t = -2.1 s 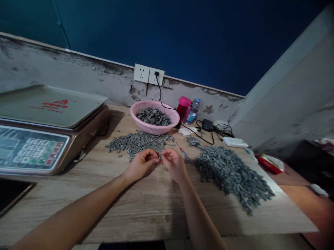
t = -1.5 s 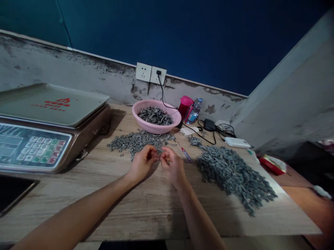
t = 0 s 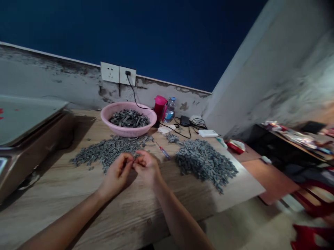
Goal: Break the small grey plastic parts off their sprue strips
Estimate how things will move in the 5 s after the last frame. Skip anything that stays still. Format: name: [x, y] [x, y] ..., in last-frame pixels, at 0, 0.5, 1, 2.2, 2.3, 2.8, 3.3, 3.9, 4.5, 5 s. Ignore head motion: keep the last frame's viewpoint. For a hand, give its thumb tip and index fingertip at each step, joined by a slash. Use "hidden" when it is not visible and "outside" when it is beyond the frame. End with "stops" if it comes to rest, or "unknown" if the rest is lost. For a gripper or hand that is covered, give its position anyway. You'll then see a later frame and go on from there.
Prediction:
small grey plastic strip: [134, 158] [137, 159] [135, 162] [168, 157] [185, 154] hidden hidden hidden hidden hidden
small grey plastic strip: hidden hidden hidden hidden hidden hidden [141, 157] [133, 162] [133, 160] [135, 158]
left hand: [132, 162]/[133, 162] [134, 163]/[135, 162] [133, 164]/[135, 162] [127, 161]/[129, 160] [127, 163]/[128, 161] [122, 164]/[128, 164] [120, 160]/[128, 156] [130, 159]/[131, 161] [130, 159]/[132, 158] [129, 155]/[128, 153]
right hand: [133, 164]/[135, 152] [136, 164]/[136, 154] [138, 163]/[139, 155] [170, 158]/[167, 156] [186, 155]/[183, 153] [168, 143]/[166, 141] [144, 153]/[146, 150] [136, 160]/[138, 155] [136, 159]/[138, 154] [138, 155]/[139, 152]

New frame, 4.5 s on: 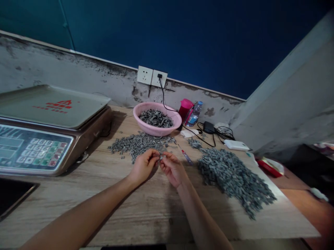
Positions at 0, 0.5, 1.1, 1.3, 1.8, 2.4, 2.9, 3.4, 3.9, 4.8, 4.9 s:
left hand: [158, 157]/[159, 156] [157, 154]/[156, 151] [161, 158]/[160, 154] [159, 157]/[159, 146] [157, 163]/[163, 150] [159, 169]/[168, 154] [161, 164]/[164, 157] [163, 162]/[163, 158] [163, 162]/[163, 156] [159, 159]/[159, 155] [160, 159]/[160, 155]

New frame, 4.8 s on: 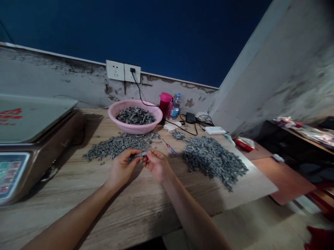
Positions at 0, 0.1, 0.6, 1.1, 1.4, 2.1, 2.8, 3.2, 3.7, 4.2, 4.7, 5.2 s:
small grey plastic strip: [143, 154] [141, 153] [143, 160] [141, 161] [138, 160] [144, 156] [143, 156] [143, 156] [143, 155] [141, 157] stops
left hand: [140, 157]/[140, 153] [141, 156]/[141, 152] [146, 163]/[145, 158] [145, 162]/[145, 160] [142, 160]/[144, 160] [142, 156]/[140, 154] [142, 157]/[140, 153] [141, 159]/[141, 154] [141, 159]/[145, 152] [140, 160]/[144, 155] [142, 157]/[143, 156] [142, 159]/[143, 158]
right hand: [148, 152]/[147, 153] [148, 152]/[146, 150] [148, 158]/[150, 161] [144, 160]/[149, 158] [143, 158]/[148, 157] [147, 154]/[145, 154] [147, 157]/[144, 155] [146, 158]/[142, 153] [145, 161]/[145, 153] [141, 160]/[144, 151] [143, 157]/[144, 151] [146, 158]/[148, 150]

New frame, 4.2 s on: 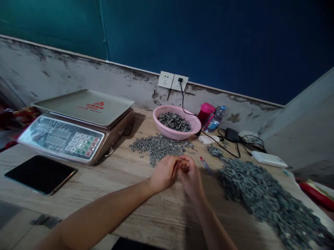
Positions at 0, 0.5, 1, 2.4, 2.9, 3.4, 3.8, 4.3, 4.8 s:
small grey plastic strip: [177, 163] [179, 164] [178, 165] [242, 171] hidden hidden hidden hidden hidden
small grey plastic strip: hidden hidden hidden hidden hidden hidden hidden [190, 151] [186, 157]
small red and blue screwdriver: [204, 163] [204, 163] [204, 163] [204, 163] [204, 163] [204, 166] [194, 167] [194, 167] hidden
small bunch of grey plastic strips: [214, 151] [214, 151] [214, 151] [214, 151] [207, 146] [198, 140] [199, 149] stops
left hand: [177, 166]/[181, 163] [178, 164]/[179, 163] [177, 166]/[178, 166] [179, 172]/[181, 174] [180, 174]/[181, 178] [180, 175]/[182, 178] [180, 174]/[181, 177] [167, 159]/[167, 156] [165, 153]/[167, 154]
right hand: [177, 166]/[180, 158] [180, 165]/[180, 158] [182, 166]/[184, 159] [242, 172]/[238, 171] [211, 144]/[216, 147] [197, 144]/[195, 144] [209, 151]/[205, 149] [192, 151]/[189, 151] [185, 158]/[184, 158]

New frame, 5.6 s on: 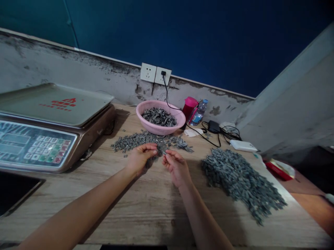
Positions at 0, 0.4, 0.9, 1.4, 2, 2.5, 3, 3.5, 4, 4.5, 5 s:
small grey plastic strip: [163, 153] [162, 157] [162, 156] [162, 155] [163, 157] [162, 163] [161, 156] [162, 160] [162, 162] [158, 160] [159, 160]
left hand: [159, 151]/[156, 149] [164, 158]/[160, 154] [163, 157]/[160, 154] [163, 157]/[160, 154] [163, 159]/[161, 149] [164, 165]/[163, 147] [162, 158]/[163, 154] [166, 163]/[166, 159] [167, 164]/[167, 161] [163, 162]/[165, 161] [160, 162]/[163, 161]
right hand: [166, 155]/[167, 151] [164, 156]/[165, 154] [163, 156]/[165, 154] [164, 156]/[164, 154] [164, 157]/[166, 156] [163, 161]/[162, 160] [167, 157]/[167, 155] [169, 161]/[169, 162] [167, 162]/[169, 159] [162, 160]/[167, 159] [161, 160]/[164, 158]

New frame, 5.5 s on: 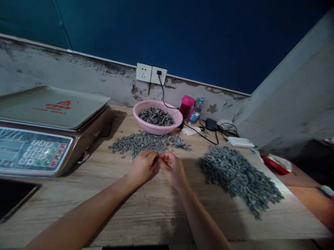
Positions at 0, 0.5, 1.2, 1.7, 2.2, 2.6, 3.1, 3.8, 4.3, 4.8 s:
left hand: [157, 160]/[158, 159] [158, 159]/[159, 159] [159, 154]/[159, 154] [161, 159]/[159, 154] [158, 158]/[160, 156] [159, 159]/[164, 155] [158, 158]/[161, 156] [160, 162]/[163, 160] stops
right hand: [159, 159]/[159, 158] [162, 159]/[162, 159] [165, 156]/[165, 155] [164, 159]/[163, 157] [163, 160]/[162, 159] [162, 161]/[162, 161] [159, 161]/[159, 161] [163, 161]/[164, 163] [164, 160]/[165, 160] [164, 161]/[164, 158]

